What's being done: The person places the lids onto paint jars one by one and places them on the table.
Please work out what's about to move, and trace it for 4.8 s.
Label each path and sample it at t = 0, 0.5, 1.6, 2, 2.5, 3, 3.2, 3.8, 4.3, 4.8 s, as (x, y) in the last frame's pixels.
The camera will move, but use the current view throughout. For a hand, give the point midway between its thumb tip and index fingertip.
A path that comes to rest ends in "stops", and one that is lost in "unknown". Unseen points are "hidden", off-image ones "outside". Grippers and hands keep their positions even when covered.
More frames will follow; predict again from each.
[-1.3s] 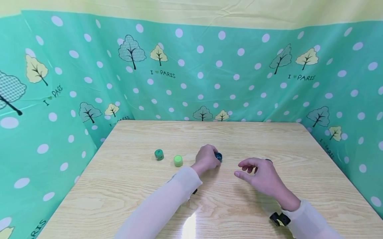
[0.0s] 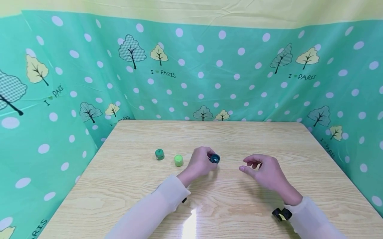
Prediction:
dark teal paint jar: (214, 159) (212, 164) (205, 169) (202, 171) stops
dark teal jar lid: (269, 160) (269, 160) (269, 160) (269, 160) (269, 160) (268, 162) (268, 162) (265, 159) (257, 159) (250, 158)
left hand: (215, 162) (213, 167) (205, 173) (202, 174) stops
right hand: (240, 166) (244, 163) (257, 155) (264, 156) (266, 161) (267, 164) (267, 164) (263, 161) (255, 160) (248, 160)

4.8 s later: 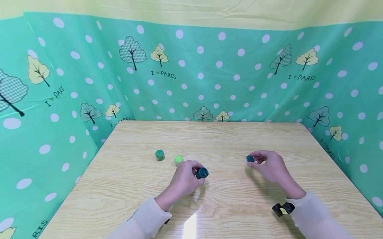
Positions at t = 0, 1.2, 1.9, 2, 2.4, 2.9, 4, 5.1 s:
dark teal jar lid: (250, 159) (235, 163) (229, 165) (228, 165) (224, 166) (219, 168) (214, 172) (213, 174)
left hand: (201, 177) (205, 176) (206, 175) (206, 175) (207, 175) (207, 176) (207, 177) (209, 179)
right hand: (248, 161) (233, 166) (226, 167) (225, 167) (222, 168) (217, 171) (213, 175) (211, 177)

